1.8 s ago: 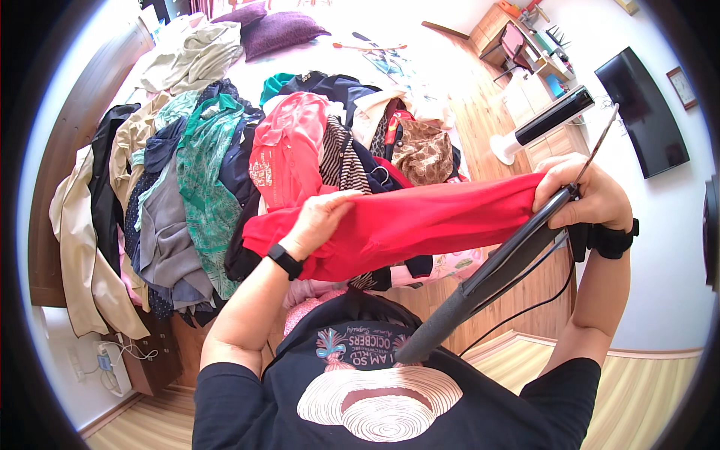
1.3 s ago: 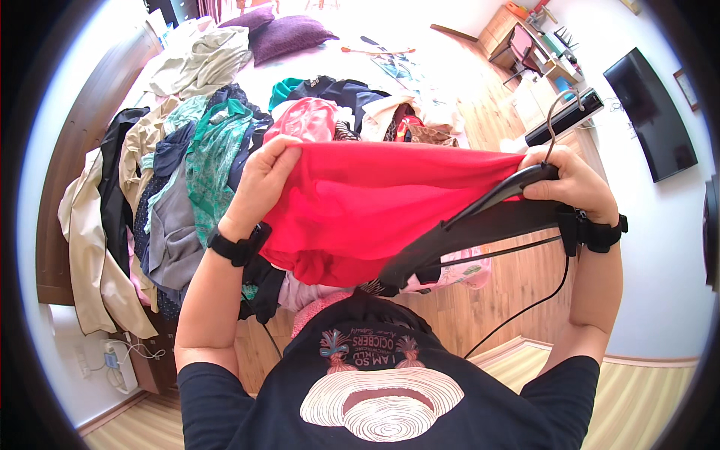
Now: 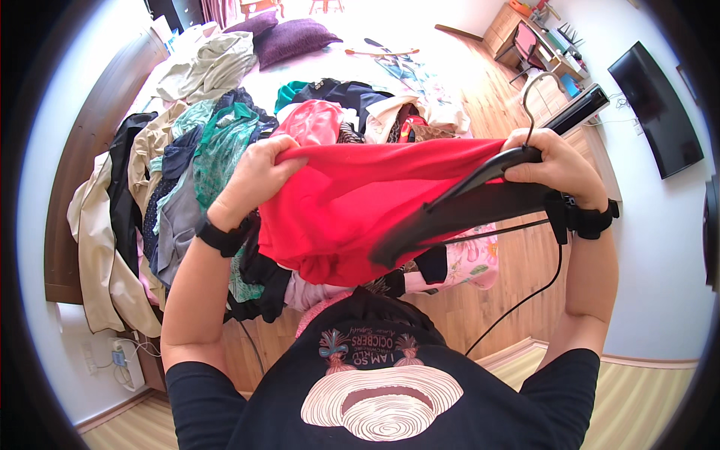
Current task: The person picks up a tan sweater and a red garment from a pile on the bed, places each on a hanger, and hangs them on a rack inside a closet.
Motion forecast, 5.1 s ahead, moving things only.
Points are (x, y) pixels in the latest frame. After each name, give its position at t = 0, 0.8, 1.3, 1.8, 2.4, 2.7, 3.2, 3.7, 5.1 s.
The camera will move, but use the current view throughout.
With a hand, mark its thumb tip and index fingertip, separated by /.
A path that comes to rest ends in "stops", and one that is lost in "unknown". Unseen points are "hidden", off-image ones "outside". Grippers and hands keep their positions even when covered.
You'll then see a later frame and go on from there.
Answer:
red garment: (354, 202) (353, 214) (342, 183) (325, 204) (321, 203) (323, 202) (331, 204) (357, 211) (395, 196)
black hanger with metal hook: (484, 202) (463, 164) (442, 192) (381, 245) (341, 266) (335, 263) (384, 259) (465, 212) (484, 174)
left hand: (302, 162)/(298, 157) (297, 116)/(295, 108) (294, 108)/(306, 100) (311, 128)/(324, 111) (295, 137)/(313, 109) (303, 135)/(320, 110) (290, 139)/(300, 126) (319, 210)/(324, 196) (359, 180)/(362, 170)
right hand: (509, 175)/(505, 160) (476, 136)/(476, 127) (458, 168)/(453, 155) (397, 229)/(392, 216) (359, 261)/(357, 249) (345, 258)/(346, 240) (407, 240)/(405, 226) (494, 183)/(494, 171) (512, 160)/(511, 147)

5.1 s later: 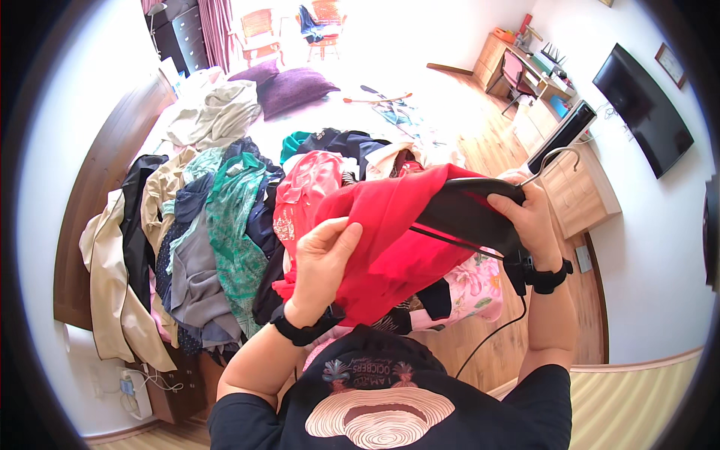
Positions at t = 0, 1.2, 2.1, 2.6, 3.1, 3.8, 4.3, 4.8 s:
red garment: (388, 242) (383, 233) (300, 209) (200, 262) outside outside outside outside
black hanger with metal hook: (467, 214) (482, 210) (383, 124) (257, 92) (88, 289) outside outside outside
left hand: (356, 230)/(359, 221) (295, 166)/(297, 160) (244, 66)/(252, 59) unknown
right hand: (490, 198)/(490, 186) (501, 197)/(502, 182) (472, 197)/(457, 182) (321, 282)/(294, 239) (208, 321)/(202, 331) (239, 443)/(241, 449) (196, 425)/(201, 425) (168, 398)/(168, 385)

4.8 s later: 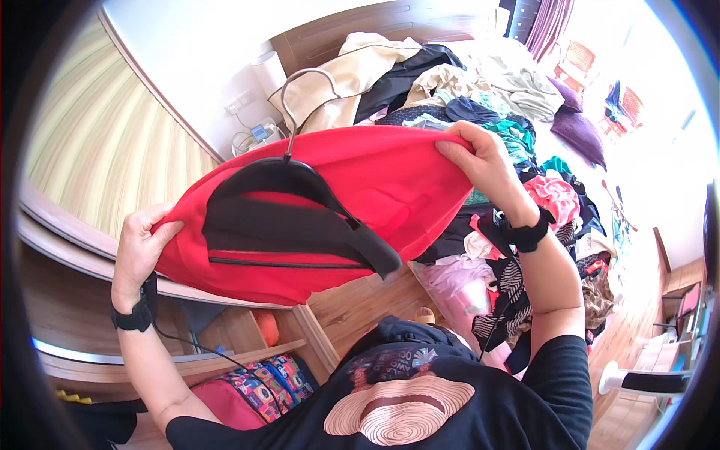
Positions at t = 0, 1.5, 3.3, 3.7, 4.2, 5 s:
red garment: (366, 186) (380, 251) (421, 279) (418, 283) (419, 272) (431, 274)
black hanger with metal hook: (281, 216) (387, 220) (419, 306) (419, 308) (426, 285) (422, 302)
left hand: (182, 225)/(185, 211) (295, 249)/(289, 237) (379, 311)/(379, 299) (367, 281)/(371, 285) (366, 304)/(362, 292) (397, 288)/(390, 282)
right hand: (437, 148)/(442, 146) (439, 170)/(435, 179) (446, 304)/(437, 289) (447, 305)/(437, 293) (452, 289)/(446, 274) (447, 300)/(438, 289)

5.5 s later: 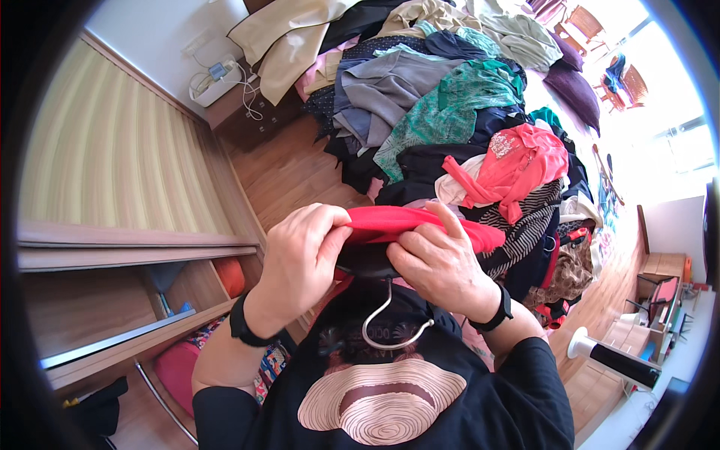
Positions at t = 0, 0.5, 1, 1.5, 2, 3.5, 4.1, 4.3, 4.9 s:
red garment: (394, 220) (397, 228) (402, 209) (375, 209) (405, 214) (359, 224) (369, 225) (355, 232) (374, 200)
black hanger with metal hook: (369, 259) (367, 267) (337, 248) (317, 243) (310, 252) (323, 275) (310, 274) (282, 281) (229, 259)
left hand: (344, 229)/(345, 223) (359, 280)/(361, 242) (305, 260)/(313, 237) (286, 256)/(286, 235) (283, 257)/(286, 239) (292, 268)/(299, 258) (278, 274)/(280, 256) (261, 280)/(252, 261) (217, 257)/(204, 241)
right hand: (404, 267)/(396, 255) (398, 268)/(390, 247) (442, 237)/(458, 217) (409, 231)/(418, 219) (474, 198)/(459, 195) (407, 240)/(399, 234) (431, 237)/(445, 219) (475, 216)/(482, 198) (468, 189)/(468, 180)

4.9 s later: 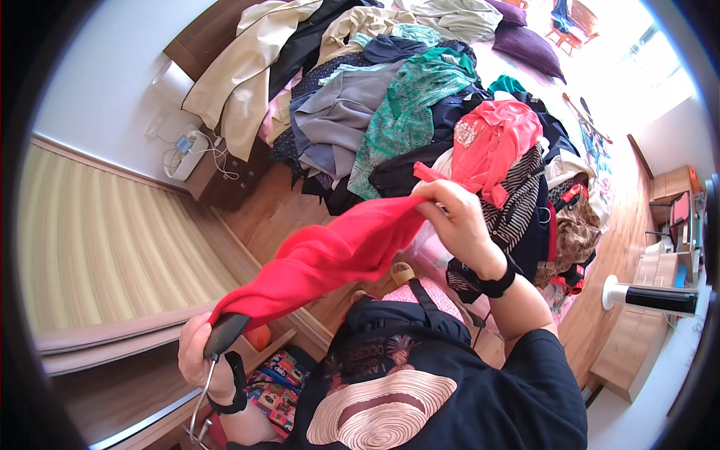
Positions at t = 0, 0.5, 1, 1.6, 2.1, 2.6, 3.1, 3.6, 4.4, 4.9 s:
red garment: (326, 253) (302, 260) (283, 258) (266, 281) (301, 286) (292, 285) (296, 265) (282, 262) (271, 300) (298, 297)
black hanger with metal hook: (227, 333) (177, 345) (176, 337) (197, 321) (252, 326) (243, 295) (239, 284) (241, 282) (243, 279) (280, 265)
left hand: (218, 333)/(202, 325) (181, 338)/(161, 331) (174, 335)/(155, 329) (187, 321)/(166, 313) (238, 309)/(238, 289) (173, 327)/(170, 301) (174, 281)/(195, 293) (255, 268)/(247, 281) (223, 262)/(210, 256) (268, 254)/(259, 250)
right hand: (420, 207)/(417, 198) (424, 218)/(411, 193) (403, 156)/(394, 146) (340, 229)/(315, 205) (365, 239)/(347, 223) (386, 220)/(375, 197) (352, 210)/(336, 183) (302, 255)/(296, 228) (222, 264)/(213, 246) (270, 247)/(263, 235)

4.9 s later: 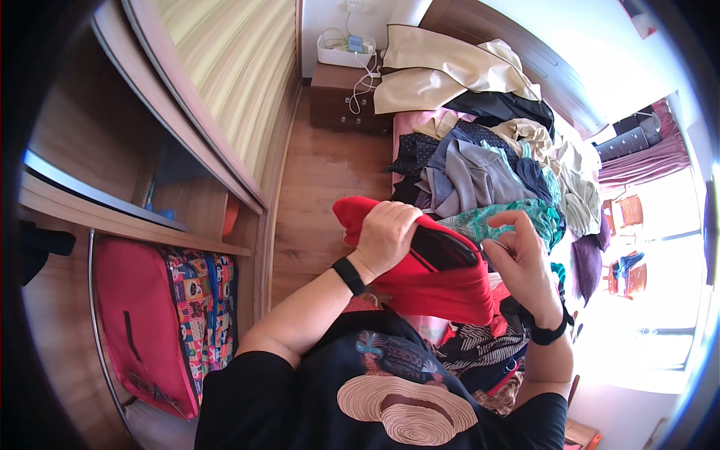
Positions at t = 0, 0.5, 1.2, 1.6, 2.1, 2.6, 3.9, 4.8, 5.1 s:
red garment: (428, 281) (429, 277) (449, 276) (449, 275) (453, 280) (454, 266) (492, 283) (501, 291) (495, 278)
black hanger with metal hook: (444, 249) (454, 244) (452, 243) (452, 246) (459, 255) (485, 254) (520, 256) (529, 269) (505, 235)
left hand: (414, 221)/(419, 213) (428, 217)/(433, 210) (407, 204)/(410, 200) (402, 206)/(408, 198) (435, 236)/(448, 224) (395, 218)/(398, 208) (467, 196)/(454, 189) (462, 223)/(459, 209) (452, 215)/(450, 199)
right hand: (488, 245)/(493, 235) (505, 244)/(508, 246) (494, 241)/(502, 244) (491, 248)/(497, 249) (493, 250)/(491, 248) (522, 244)/(527, 246) (540, 224)/(547, 222) (546, 236)/(548, 231) (574, 219)/(583, 208)

